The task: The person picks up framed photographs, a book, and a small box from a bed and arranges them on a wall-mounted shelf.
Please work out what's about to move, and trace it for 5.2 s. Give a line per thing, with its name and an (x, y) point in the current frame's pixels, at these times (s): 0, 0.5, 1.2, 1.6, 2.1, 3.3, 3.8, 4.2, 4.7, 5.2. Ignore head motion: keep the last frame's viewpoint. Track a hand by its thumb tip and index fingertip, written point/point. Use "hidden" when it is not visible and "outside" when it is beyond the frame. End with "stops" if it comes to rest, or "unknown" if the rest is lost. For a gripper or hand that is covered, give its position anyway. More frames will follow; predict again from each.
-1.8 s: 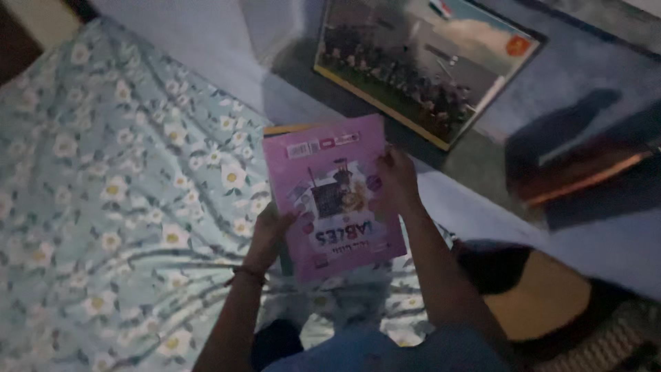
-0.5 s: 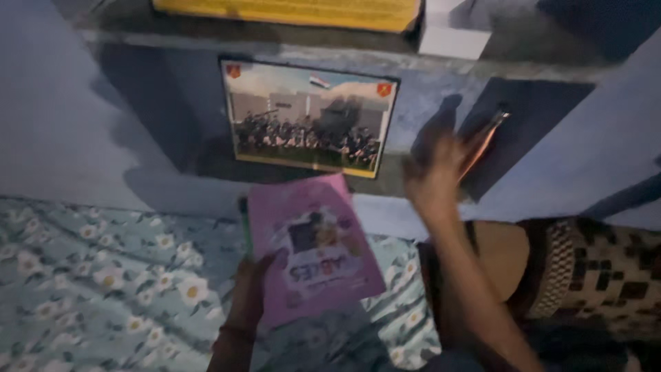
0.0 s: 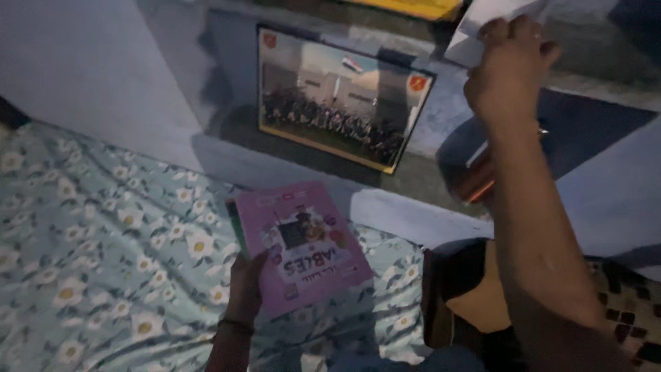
stack of books with pink cover: (299, 246) (311, 239) (308, 246) (311, 251) (300, 281) (290, 268) stops
small white open box: (487, 26) (501, 33) (489, 37) (485, 36) (474, 43) (222, 237) (212, 270) (212, 278) (217, 287) (219, 311)
left hand: (264, 253)/(263, 243) (277, 241)/(277, 230) (289, 248)/(290, 242) (291, 264)/(290, 260) (291, 256)/(290, 252) (216, 257)/(222, 257) (212, 289)/(207, 286) (207, 299)/(196, 293) (223, 306)/(219, 306) (207, 200)/(212, 193)
right hand: (488, 69)/(489, 32) (454, 95)/(458, 72) (452, 108)/(457, 86) (458, 99)/(457, 83) (449, 104)/(448, 89) (271, 253)/(260, 240) (258, 265)/(244, 258) (251, 270)/(234, 259) (249, 272)/(235, 260) (267, 147)/(260, 128)

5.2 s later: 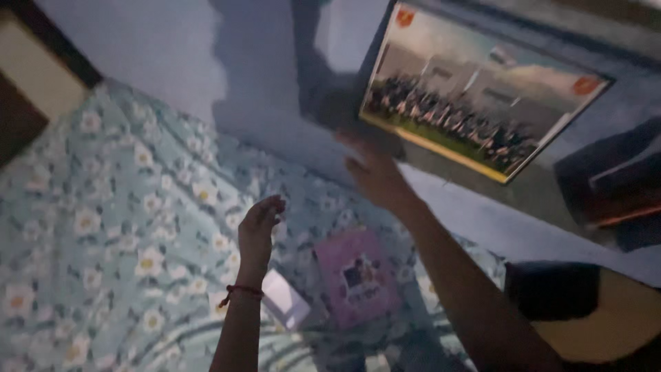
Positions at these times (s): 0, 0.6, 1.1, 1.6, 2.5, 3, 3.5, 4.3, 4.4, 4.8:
framed group photo with yellow panel: hidden outside outside outside (261, 156) (205, 256) (208, 270) (221, 277) (219, 275) (219, 286)
left hand: (272, 211)/(276, 201) (519, 70)/(531, 56) outside outside (133, 315)/(148, 309) outside outside (162, 369)/(164, 369) (165, 347)/(167, 343) (207, 265)/(206, 262)
right hand: (346, 162)/(340, 139) outside outside outside (373, 115)/(378, 107) (281, 192)/(286, 195) (275, 210)/(289, 206) (283, 248)/(286, 247) (268, 245)/(267, 244) (287, 188)/(287, 184)

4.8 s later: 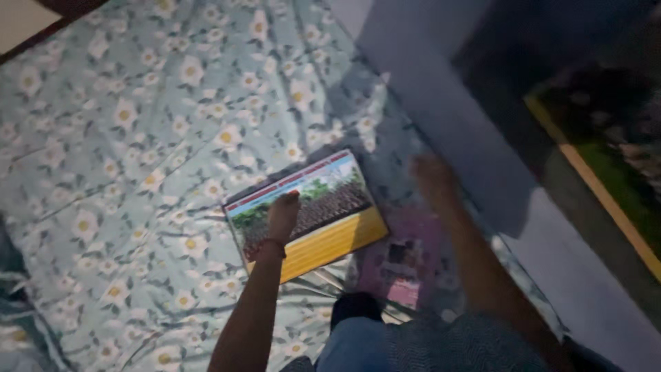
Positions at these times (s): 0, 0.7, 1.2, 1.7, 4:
framed group photo with flag: (615, 150) outside (643, 177) (442, 243) hidden
left hand: (300, 201)/(298, 196) (457, 144)/(465, 126) (568, 169)/(619, 127) (451, 257)/(434, 242) unknown
right hand: (412, 165)/(413, 160) outside outside (478, 266)/(489, 249) unknown

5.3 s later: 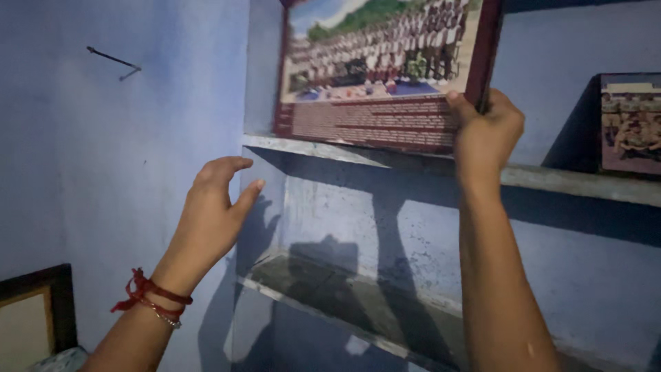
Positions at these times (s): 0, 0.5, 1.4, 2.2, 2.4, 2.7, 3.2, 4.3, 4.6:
large maroon framed group photo: (382, 67) (389, 65) (356, 44) (358, 67) (352, 63) (351, 59) (349, 55) (357, 85) (360, 93)
left hand: (261, 185)/(248, 164) (270, 179)/(255, 153) (377, 126)/(375, 111) (361, 120)/(363, 125) (365, 125)/(361, 114) (372, 125)/(354, 94) (364, 121)/(355, 96) (362, 116)/(324, 78) (365, 120)/(325, 93)
right hand: (452, 96)/(460, 98) (486, 95)/(489, 90) (467, 71)/(473, 76) (463, 102)/(492, 96) (446, 99)/(489, 57) (413, 127)/(421, 71) (412, 134)/(420, 76) (412, 121)/(429, 69) (433, 106)/(487, 63)

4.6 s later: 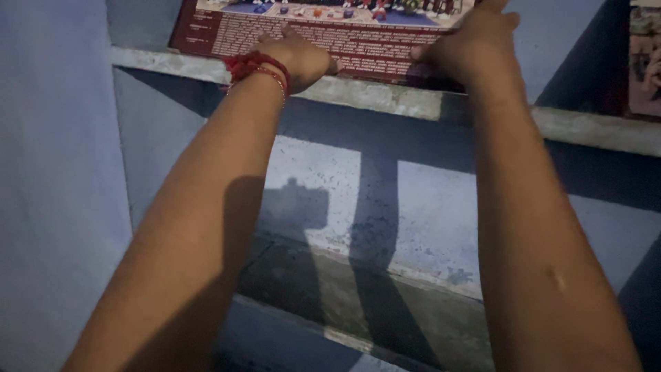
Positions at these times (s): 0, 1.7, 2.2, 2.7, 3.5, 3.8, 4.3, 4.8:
large maroon framed group photo: (330, 26) (360, 69) (356, 69) (348, 62) (349, 58) (344, 52) outside outside
left hand: (337, 64)/(280, 21) (321, 59)/(309, 59) (320, 57)/(309, 64) (322, 56)/(312, 61) (323, 44)/(308, 47) (322, 41)/(304, 44) (315, 40)/(290, 50) (312, 34)/(278, 22)

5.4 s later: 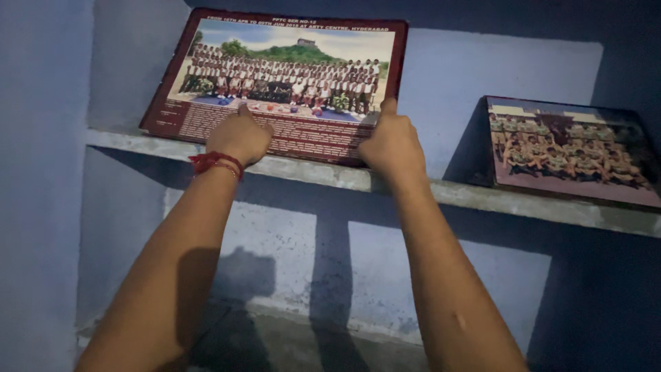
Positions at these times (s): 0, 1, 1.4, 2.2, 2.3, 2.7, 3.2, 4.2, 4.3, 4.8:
large maroon framed group photo: (277, 88) (286, 112) (286, 112) (286, 112) (286, 112) (286, 112) (286, 112) hidden hidden hidden
small dark-framed team photo: (570, 151) (560, 145) (552, 139) (551, 113) (552, 110) (579, 126) (579, 126) hidden hidden hidden
left hand: (270, 128)/(247, 123) (486, 142)/(475, 131) (494, 154)/(482, 151) (471, 128)/(464, 128) (472, 127)/(466, 123) (509, 129)/(505, 114) (493, 181)/(510, 169) outside outside unknown
right hand: (373, 141)/(389, 114) (601, 146)/(616, 140) (597, 160)/(660, 144) (592, 159)/(612, 137) (603, 146)/(616, 131) (602, 136)/(602, 132) (561, 181)/(562, 167) outside outside outside

